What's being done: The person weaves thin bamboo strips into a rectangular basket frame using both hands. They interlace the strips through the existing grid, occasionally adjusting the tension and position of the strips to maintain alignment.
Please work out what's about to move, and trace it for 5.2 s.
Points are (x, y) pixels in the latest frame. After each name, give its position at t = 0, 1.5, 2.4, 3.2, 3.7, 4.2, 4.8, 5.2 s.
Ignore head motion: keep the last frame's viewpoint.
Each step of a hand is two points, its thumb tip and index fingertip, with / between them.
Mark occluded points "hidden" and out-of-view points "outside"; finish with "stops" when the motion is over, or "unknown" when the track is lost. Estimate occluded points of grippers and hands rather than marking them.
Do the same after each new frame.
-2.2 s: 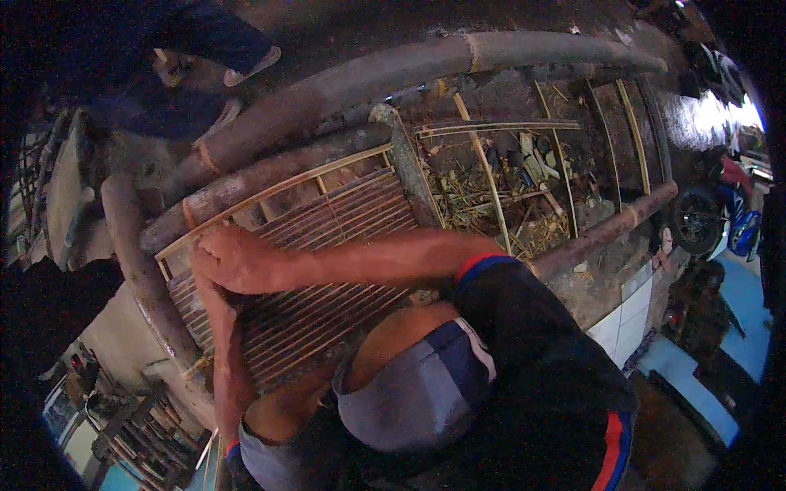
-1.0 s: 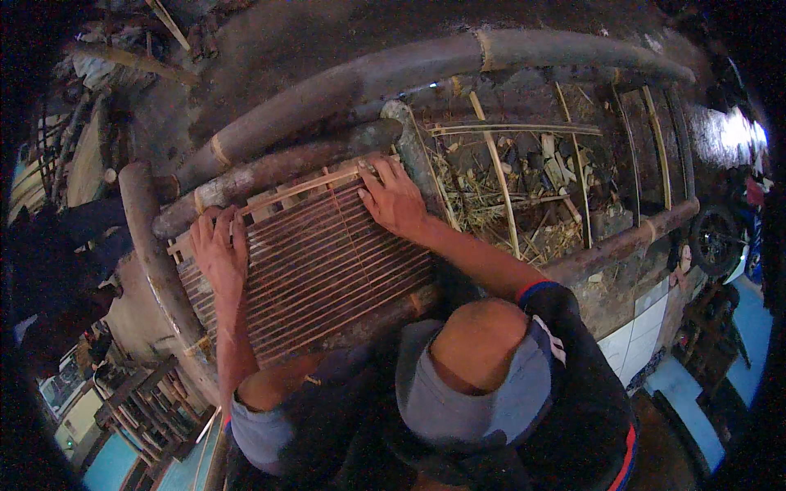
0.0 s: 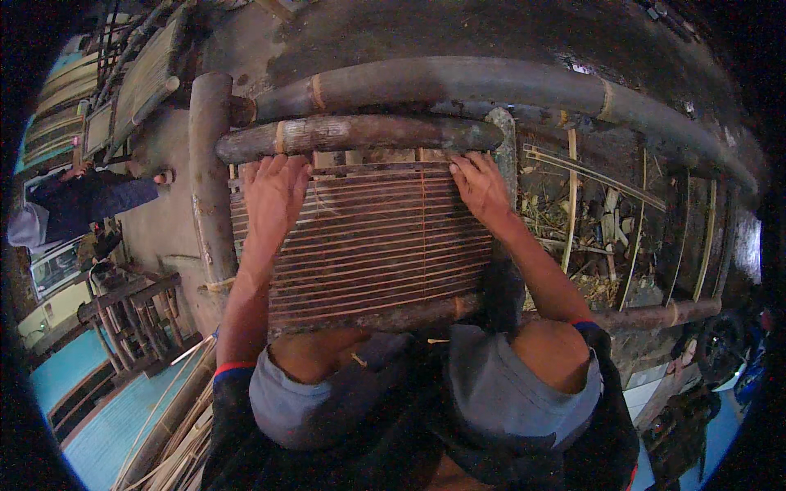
left hand: (306, 169)/(299, 165) (412, 165)/(400, 164) (423, 165)/(406, 162) (421, 147)/(402, 163) (432, 148)/(406, 163) (418, 166)/(408, 161) (424, 162)/(407, 165) (420, 165)/(423, 155)
right hand: (455, 169)/(457, 157) (426, 186)/(442, 166) (508, 147)/(498, 159) (417, 155)/(420, 167) (426, 158)/(423, 172) (454, 163)/(453, 152) (469, 172)/(469, 180) (436, 163)/(432, 164)

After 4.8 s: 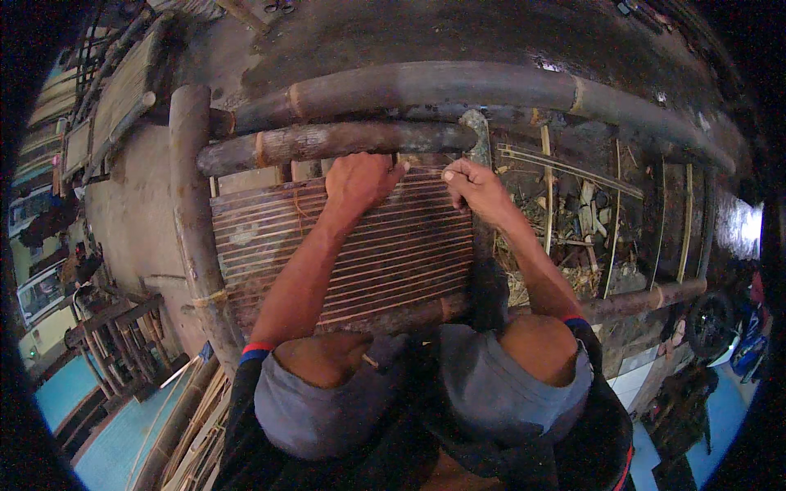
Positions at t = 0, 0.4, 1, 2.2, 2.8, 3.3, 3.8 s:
left hand: (401, 167)/(384, 171) (397, 169)/(400, 159) (398, 180)/(398, 168) (384, 174)/(377, 173) (336, 162)/(343, 149) (289, 187)/(284, 183) (299, 183)/(288, 182)
right hand: (446, 173)/(446, 182) (413, 167)/(409, 168) (413, 162)/(406, 171) (416, 135)/(422, 153) (403, 167)/(414, 165) (308, 216)/(324, 199) (316, 150)/(318, 172)

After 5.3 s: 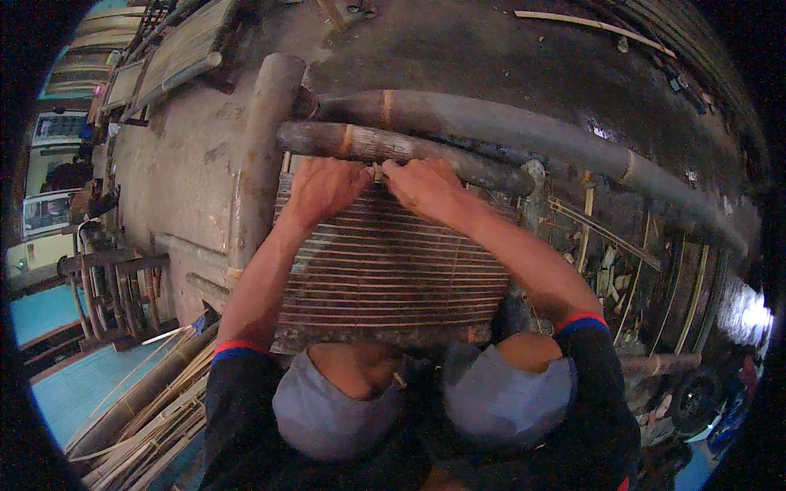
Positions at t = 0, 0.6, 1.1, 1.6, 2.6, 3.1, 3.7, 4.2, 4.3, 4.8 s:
left hand: (371, 171)/(353, 177) (371, 177)/(354, 183) (365, 186)/(371, 175) (370, 221)/(371, 210) (351, 182)/(351, 178) (344, 176)/(345, 168) (351, 285)/(352, 266) (360, 305)/(356, 293) (359, 307)/(358, 293) (367, 285)/(351, 255)
right hand: (393, 182)/(401, 179) (389, 181)/(393, 193) (376, 183)/(381, 197) (381, 184)/(382, 202) (386, 146)/(389, 167) (341, 184)/(356, 192) (542, 97)/(550, 96) (540, 107)/(555, 120) (543, 110)/(558, 124) (539, 105)/(553, 111)

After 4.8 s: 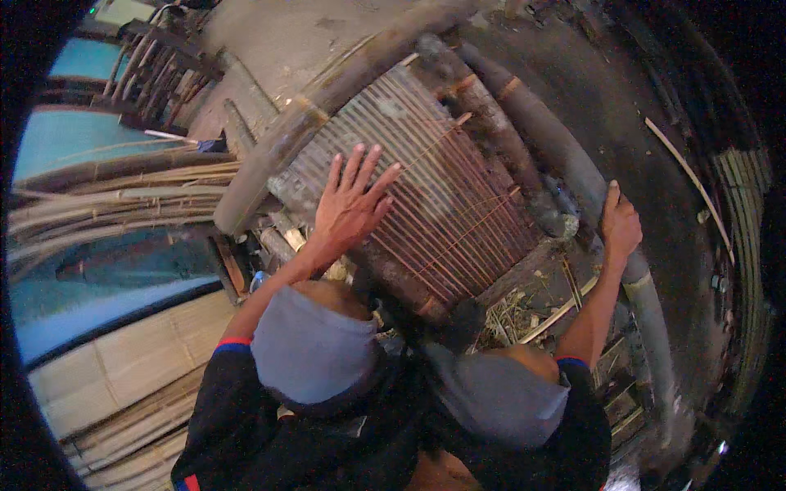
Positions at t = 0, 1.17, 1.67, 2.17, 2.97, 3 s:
left hand: (385, 198)/(394, 165) (267, 197)/(244, 162) (267, 204)/(245, 171) (266, 189)/(248, 168) (337, 361)/(342, 360) (336, 362)/(340, 362)
right hand: (610, 184)/(615, 199) (636, 170)/(642, 172) (636, 185)/(644, 174) (582, 149)/(590, 132) (289, 105)/(279, 77) (296, 104)/(278, 75)

